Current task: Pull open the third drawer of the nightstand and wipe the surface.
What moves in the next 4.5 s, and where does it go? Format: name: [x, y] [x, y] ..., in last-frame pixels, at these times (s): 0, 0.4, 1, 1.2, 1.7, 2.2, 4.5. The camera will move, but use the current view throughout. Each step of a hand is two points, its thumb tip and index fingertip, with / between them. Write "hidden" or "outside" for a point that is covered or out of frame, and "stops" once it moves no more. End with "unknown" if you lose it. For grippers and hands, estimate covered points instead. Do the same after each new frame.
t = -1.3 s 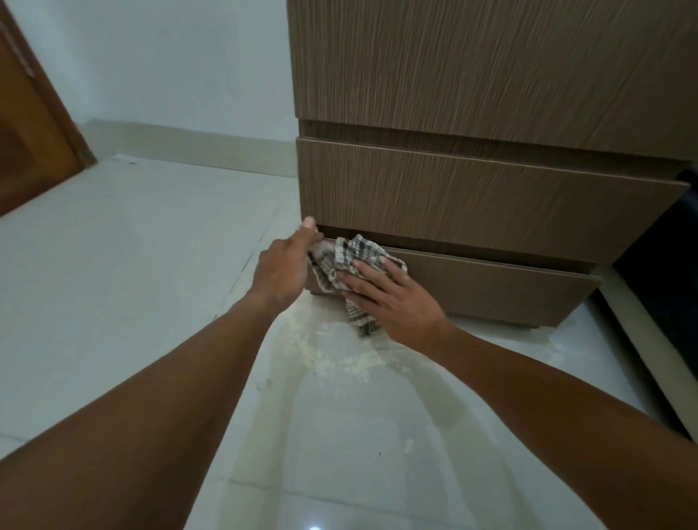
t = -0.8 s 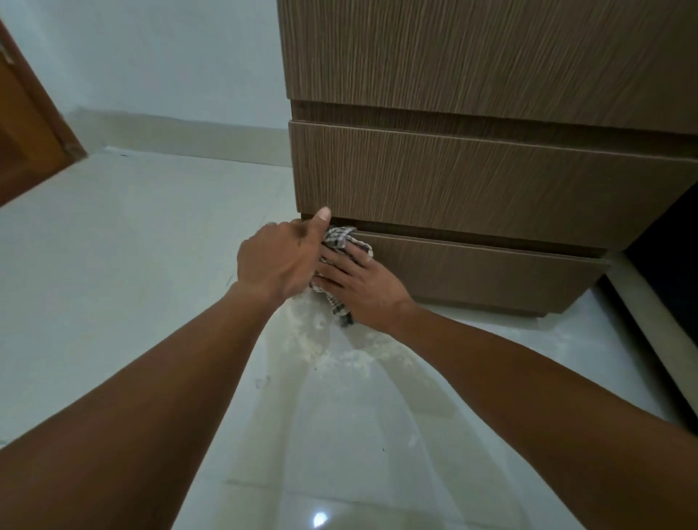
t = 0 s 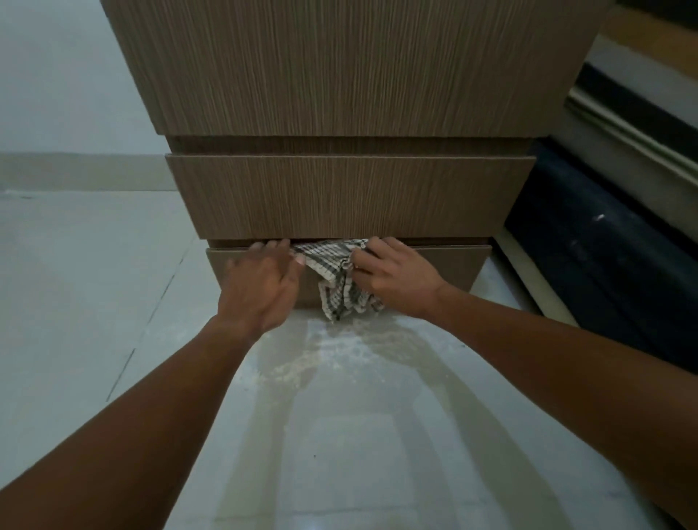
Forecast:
checkered cloth: [341, 273] [430, 270] [408, 271] [453, 272] [451, 294] [464, 289] [229, 335]
left hand: [298, 255]/[290, 253] [338, 260]/[314, 245] [368, 255]/[351, 247] [370, 257]/[349, 248] [386, 259]/[347, 255] [379, 264]/[346, 249] [220, 256]/[220, 238]
right hand: [373, 274]/[362, 270] [446, 287]/[451, 262] [427, 259]/[429, 246] [484, 255]/[479, 245] [462, 286]/[463, 281] [437, 266]/[456, 274] [243, 303]/[236, 310]

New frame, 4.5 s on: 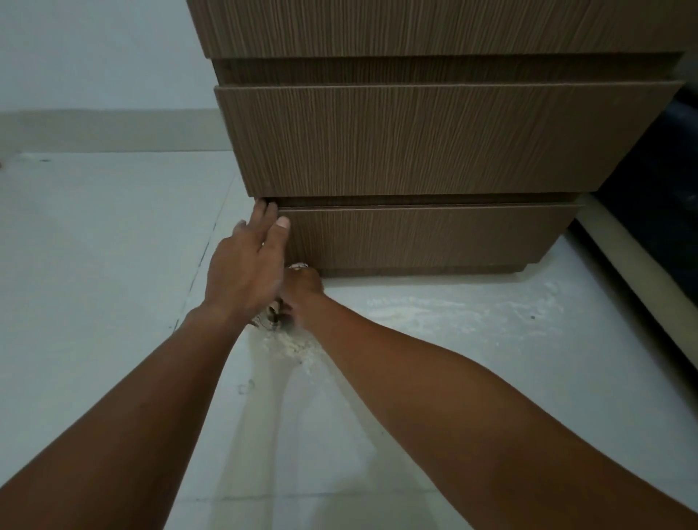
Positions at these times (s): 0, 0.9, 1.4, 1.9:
checkered cloth: [277, 306] [620, 285] outside outside
left hand: [279, 217]/[273, 196] [546, 131]/[498, 80] outside outside
right hand: [290, 272]/[282, 279] [594, 266]/[596, 220] outside outside

